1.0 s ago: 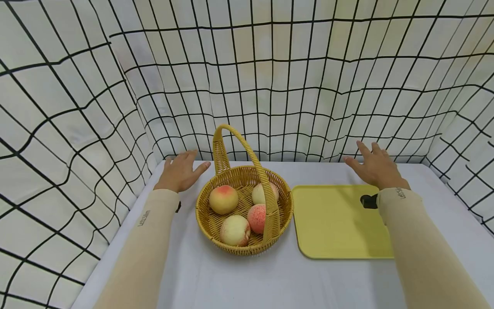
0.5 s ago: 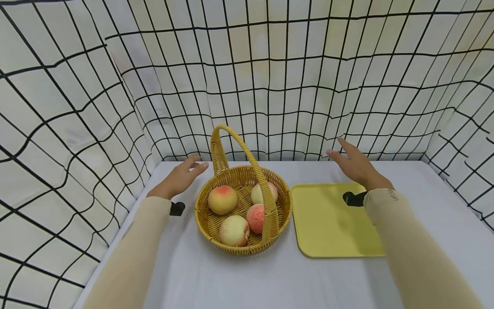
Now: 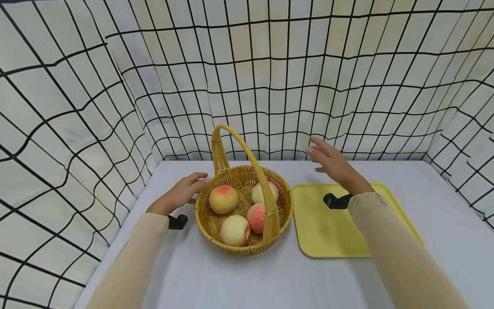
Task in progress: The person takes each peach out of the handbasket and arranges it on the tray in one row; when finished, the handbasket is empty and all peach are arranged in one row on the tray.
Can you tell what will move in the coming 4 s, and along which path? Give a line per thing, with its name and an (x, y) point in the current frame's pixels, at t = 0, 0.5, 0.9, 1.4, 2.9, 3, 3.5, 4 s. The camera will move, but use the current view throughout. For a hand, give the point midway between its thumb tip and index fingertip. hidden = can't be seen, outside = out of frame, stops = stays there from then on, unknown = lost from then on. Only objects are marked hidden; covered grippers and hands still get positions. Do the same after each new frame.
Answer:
pale peach with pink speckles: (264, 194) (264, 194) (264, 194) (264, 194) (256, 194) stops
left hand: (200, 176) (203, 183) (203, 187) (202, 189) stops
right hand: (298, 143) (276, 154) (264, 159) (255, 167) (242, 186) (242, 187) (240, 186) (240, 184)

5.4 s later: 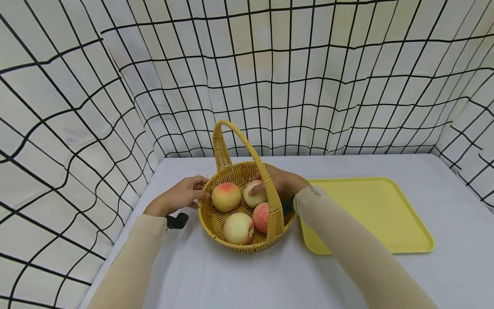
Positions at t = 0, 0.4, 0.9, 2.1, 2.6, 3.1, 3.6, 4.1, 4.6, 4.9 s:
pale peach with pink speckles: (256, 193) (256, 193) (255, 192) (261, 182) (272, 178) (284, 175) (298, 174) (307, 176) (312, 186) (312, 191)
right hand: (243, 188) (244, 190) (245, 190) (249, 179) (261, 175) (272, 171) (285, 171) (295, 173) (301, 181) (301, 187)

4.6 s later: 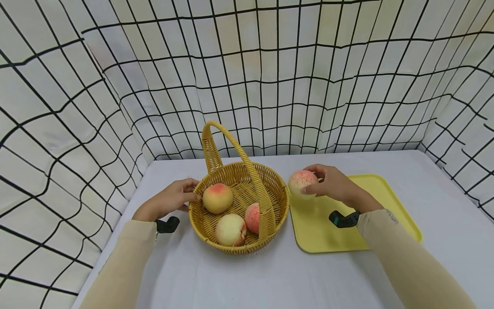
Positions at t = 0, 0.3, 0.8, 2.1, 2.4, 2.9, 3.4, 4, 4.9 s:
pale peach with pink speckles: (303, 185) (303, 190) (304, 195) (303, 200) stops
right hand: (292, 181) (292, 186) (292, 191) (292, 197) (292, 197) (292, 198) (292, 197) (293, 197) (294, 193)

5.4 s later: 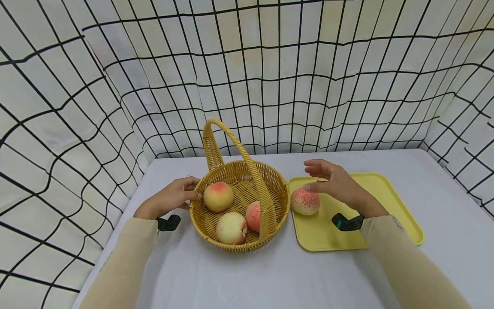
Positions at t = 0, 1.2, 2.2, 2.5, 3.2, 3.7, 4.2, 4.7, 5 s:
pink-red peach: (258, 216) (258, 216) (257, 216) (257, 213) (259, 201) (268, 193) (283, 187) (300, 183) (311, 182)
right hand: (294, 175) (241, 198) (238, 215) (239, 212) (241, 199) (249, 190) (267, 182) (286, 177) (296, 175)

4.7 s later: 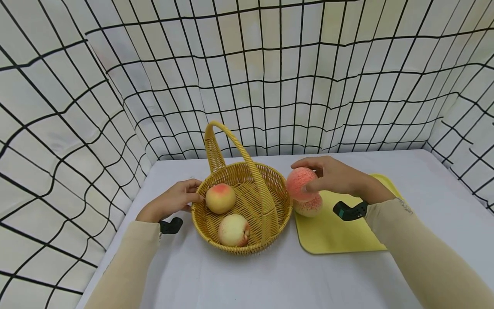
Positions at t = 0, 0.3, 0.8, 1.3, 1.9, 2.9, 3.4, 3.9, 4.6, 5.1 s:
pink-red peach: (303, 185) (313, 184) (325, 183) (333, 184) (336, 190) (335, 197) stops
right hand: (288, 179) (298, 177) (311, 176) (319, 177) (322, 182) (321, 188) (320, 190) (320, 191) (323, 185) (317, 168)

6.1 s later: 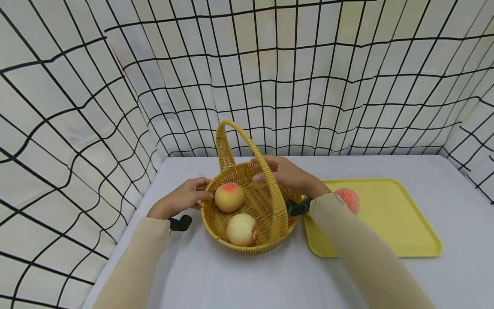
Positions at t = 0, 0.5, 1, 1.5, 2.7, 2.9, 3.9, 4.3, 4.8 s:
yellow peach with red blush: (229, 197) (229, 197) (229, 197) (229, 198) (232, 193) (235, 190) (259, 184) (267, 182) (278, 180)
right hand: (243, 169) (224, 180) (219, 191) (218, 195) (222, 191) (225, 190) (250, 180) (256, 178) (267, 177)

